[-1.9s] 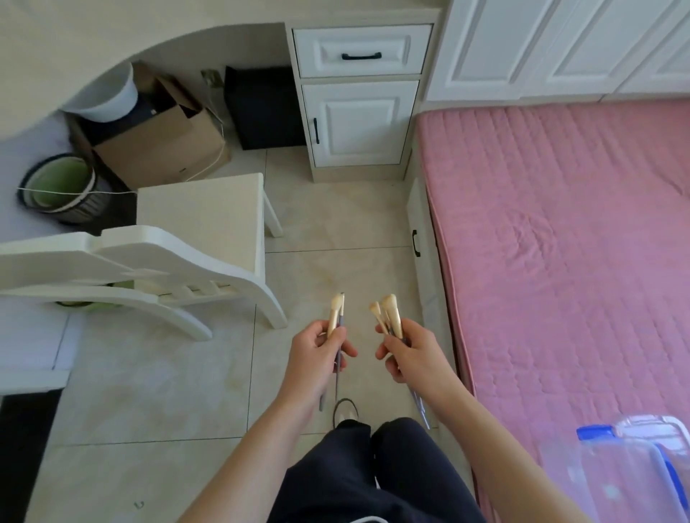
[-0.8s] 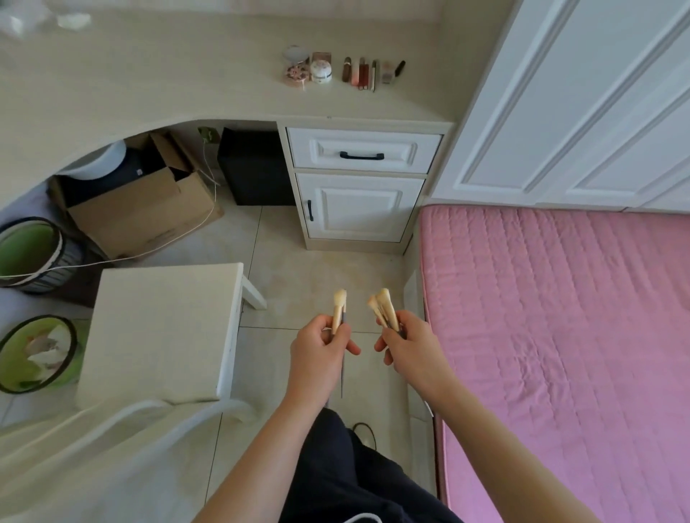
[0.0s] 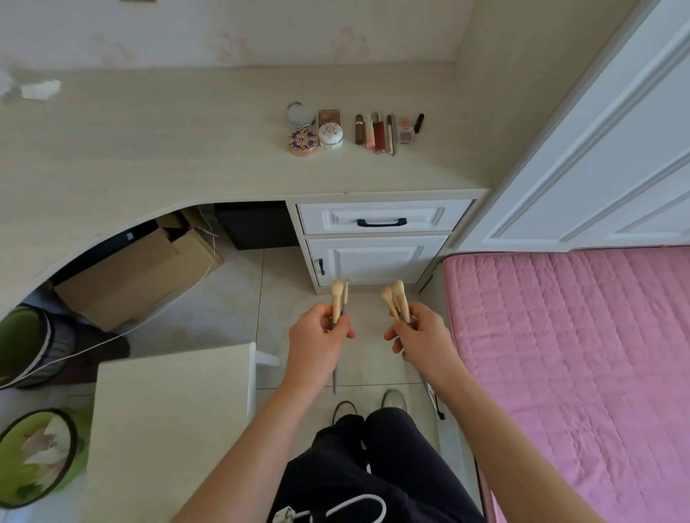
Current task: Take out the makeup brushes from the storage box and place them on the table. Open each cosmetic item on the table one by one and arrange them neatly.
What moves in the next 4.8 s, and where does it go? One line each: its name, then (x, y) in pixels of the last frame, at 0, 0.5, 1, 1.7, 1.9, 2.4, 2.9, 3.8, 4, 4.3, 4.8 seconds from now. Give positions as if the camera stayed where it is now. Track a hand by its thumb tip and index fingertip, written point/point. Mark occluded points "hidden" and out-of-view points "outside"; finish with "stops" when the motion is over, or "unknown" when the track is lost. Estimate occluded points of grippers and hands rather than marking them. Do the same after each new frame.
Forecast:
bunch of grey-handled makeup brushes: (337, 329) (374, 228) (408, 159) (417, 117) (426, 119) (433, 135) stops
bunch of grey-handled makeup brushes: (409, 332) (431, 232) (450, 168) (453, 132) (457, 134) (455, 140) (444, 137) stops
left hand: (348, 313)/(349, 317) (378, 217)/(380, 223) (410, 152)/(409, 160) (423, 113)/(420, 117) (432, 118)/(429, 118) (436, 131)/(431, 136) (436, 135)/(429, 135) (426, 115)/(424, 117) (409, 106)/(410, 106) (368, 123)/(369, 115) (295, 123)/(297, 113)
right hand: (400, 322)/(390, 312) (426, 222)/(416, 218) (446, 156)/(437, 153) (448, 113)/(444, 111) (450, 115)/(450, 114) (449, 127)/(448, 121) (458, 131)/(457, 130) (456, 121)/(455, 120) (446, 116)/(445, 117) (412, 107)/(409, 104) (340, 112)/(338, 109)

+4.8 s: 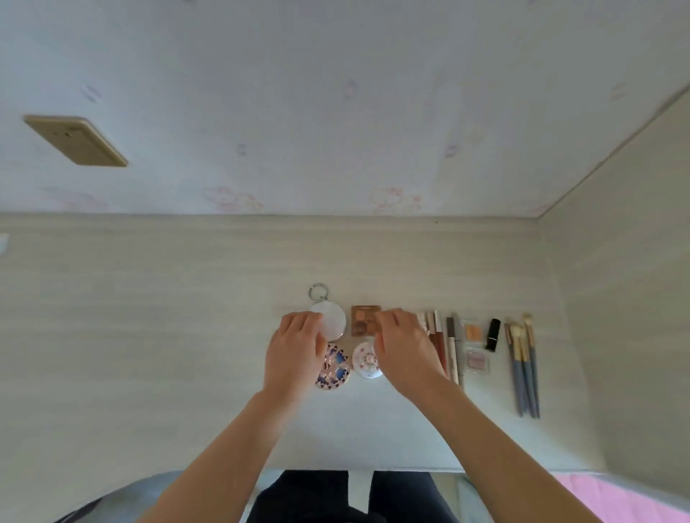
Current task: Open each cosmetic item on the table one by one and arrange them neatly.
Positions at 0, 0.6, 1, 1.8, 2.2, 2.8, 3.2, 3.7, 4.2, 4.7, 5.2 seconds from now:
round silver compact with ring: (327, 320) (321, 319) (321, 320) (263, 316) (183, 311) (156, 304) (166, 298) (154, 326) (122, 389) stops
left hand: (316, 345)/(319, 330) (315, 322)/(307, 304) (314, 323)/(311, 314) (254, 320)/(250, 295) (173, 313)/(181, 295) (151, 335)/(161, 294) (167, 321)/(168, 283) (157, 348)/(163, 311) (125, 415)/(130, 368) stops
right hand: (383, 339)/(380, 324) (324, 323)/(343, 299) (324, 324)/(340, 302) (276, 307)/(274, 291) (196, 315)/(189, 287) (159, 312)/(170, 284) (172, 306)/(177, 280) (152, 343)/(157, 311) (124, 418)/(113, 367) (118, 414)/(106, 371) (126, 400)/(110, 370)

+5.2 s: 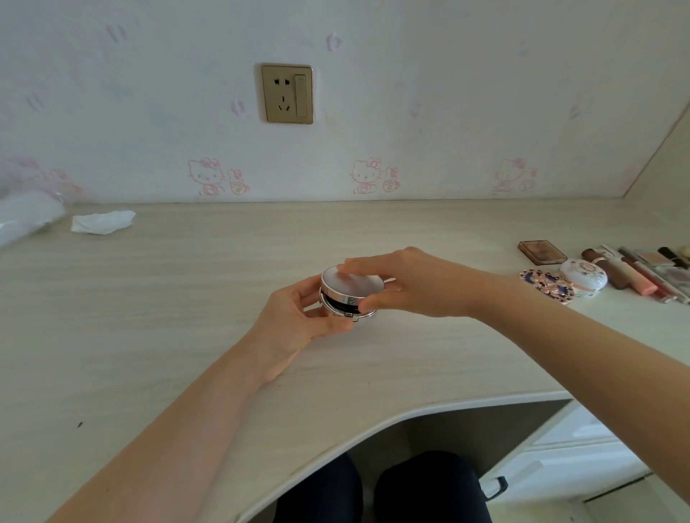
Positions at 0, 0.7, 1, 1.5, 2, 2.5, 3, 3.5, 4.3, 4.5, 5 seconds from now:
round silver compact with ring: (349, 294) (348, 294) (346, 302) (347, 315) (345, 317) (346, 312) (344, 312) (345, 310) (312, 253) (308, 240) (303, 223)
left hand: (354, 333)/(350, 281) (357, 325)/(345, 282) (352, 334)/(350, 279) (351, 349)/(346, 279) (348, 341)/(319, 274) (350, 341)/(317, 288) (350, 342)/(318, 297) (353, 333)/(340, 308) (312, 266)/(308, 248) (307, 252)/(305, 236) (302, 234)/(299, 222)
right hand: (359, 301)/(334, 268) (365, 279)/(343, 264) (363, 291)/(339, 275) (358, 313)/(340, 291) (358, 311)/(341, 287) (356, 277)/(339, 277) (368, 285)/(364, 262) (354, 327)/(356, 297) (320, 262)/(320, 243) (315, 250)/(317, 235) (312, 233)/(313, 220)

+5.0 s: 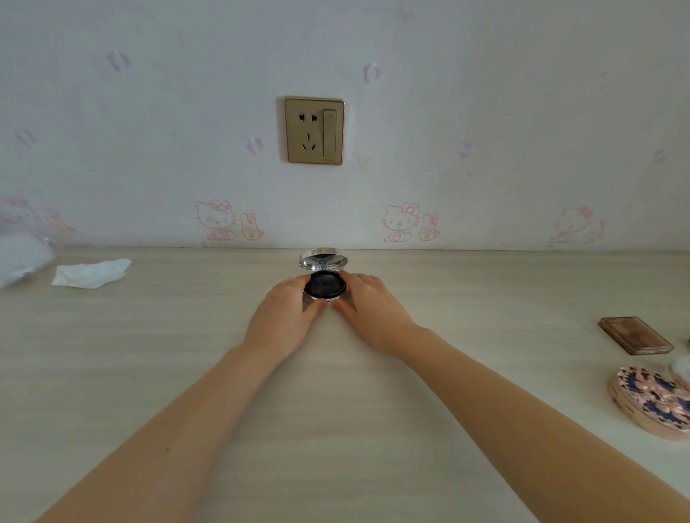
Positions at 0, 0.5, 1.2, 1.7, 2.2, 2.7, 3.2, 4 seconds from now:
ornate rose-gold and blue compact: (654, 401) (654, 401) (654, 401) (654, 401) (652, 401) (684, 411) (688, 428) (515, 370)
left hand: (324, 298)/(320, 280) (314, 297)/(308, 282) (476, 370)/(477, 343) (599, 390)/(597, 368) (662, 402)/(614, 362) (671, 428)/(658, 371) (639, 421)/(632, 366) (530, 410)/(479, 338)
right hand: (336, 297)/(337, 278) (349, 302)/(352, 273) (575, 380)/(557, 338) (686, 393)/(665, 351) (671, 386)/(641, 368) (689, 391)/(684, 365) outside/(683, 364) (548, 362)/(526, 365)

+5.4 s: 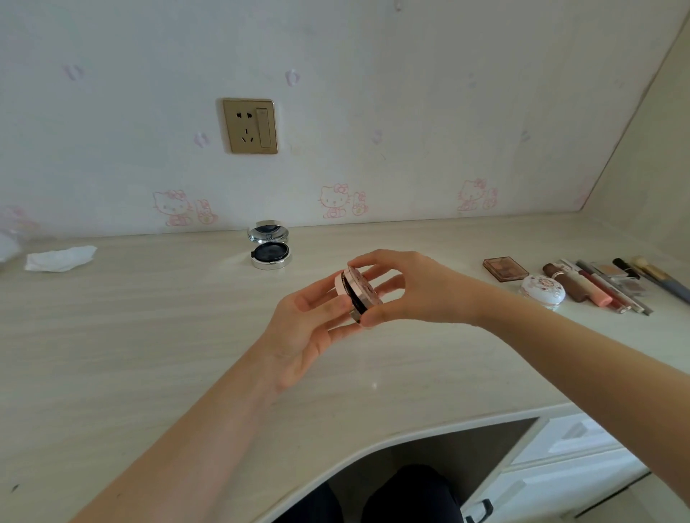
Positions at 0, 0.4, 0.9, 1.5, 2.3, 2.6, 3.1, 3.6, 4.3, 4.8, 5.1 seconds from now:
ornate rose-gold and blue compact: (358, 294) (353, 299) (339, 323) (337, 324) (337, 324) (338, 323) (338, 323) (331, 294) (323, 253) stops
left hand: (353, 299)/(360, 277) (338, 316)/(332, 284) (330, 341)/(330, 307) (327, 346)/(330, 324) (326, 346)/(329, 319) (330, 348)/(330, 318) (330, 346)/(331, 318) (325, 312)/(325, 292) (311, 283)/(311, 273) (318, 265)/(307, 260) (314, 267)/(308, 259)
right hand: (359, 321)/(345, 263) (364, 282)/(344, 270) (342, 292)/(325, 291) (342, 277)/(330, 287) (362, 313)/(366, 287) (339, 343)/(363, 273) (334, 348)/(356, 275) (329, 313)/(350, 252) (324, 263)/(327, 256) (329, 260)/(327, 253) (339, 261)/(336, 244)

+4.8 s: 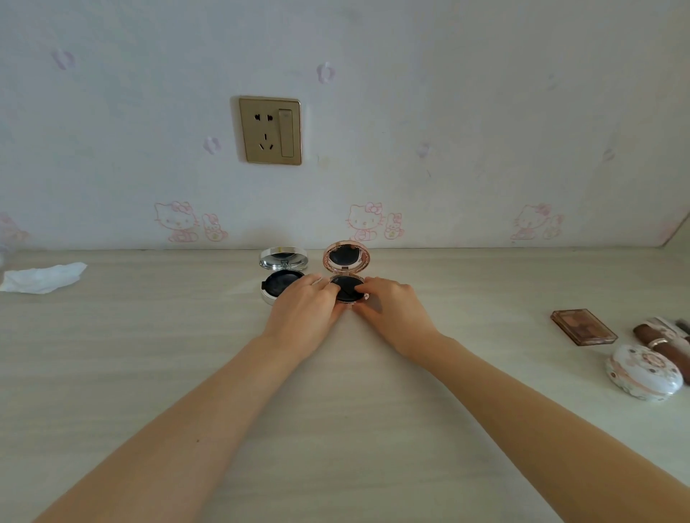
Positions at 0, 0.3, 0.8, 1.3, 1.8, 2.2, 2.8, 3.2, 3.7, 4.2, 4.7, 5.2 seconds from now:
small white floral compact: (644, 372) (644, 372) (644, 372) (644, 372) (647, 368) (636, 372) (534, 368) (459, 359) (419, 366) (398, 366) (389, 394) (384, 404)
left hand: (342, 305)/(329, 296) (337, 308)/(331, 296) (446, 344)/(448, 321) (606, 383)/(601, 359) (651, 391)/(627, 347) (673, 411)/(636, 357) (516, 348)/(523, 353) (438, 340)/(448, 341) (400, 356)/(412, 341) (378, 359)/(396, 348) (403, 429)/(382, 385) (396, 432)/(361, 346)
right hand: (356, 300)/(354, 290) (369, 303)/(366, 280) (522, 331)/(511, 305) (683, 375)/(661, 351) (641, 387)/(627, 341) (632, 385)/(616, 329) (544, 394)/(524, 326) (462, 373)/(450, 315) (405, 374)/(406, 327) (401, 361)/(389, 321) (387, 393)/(368, 350) (378, 408)/(366, 359)

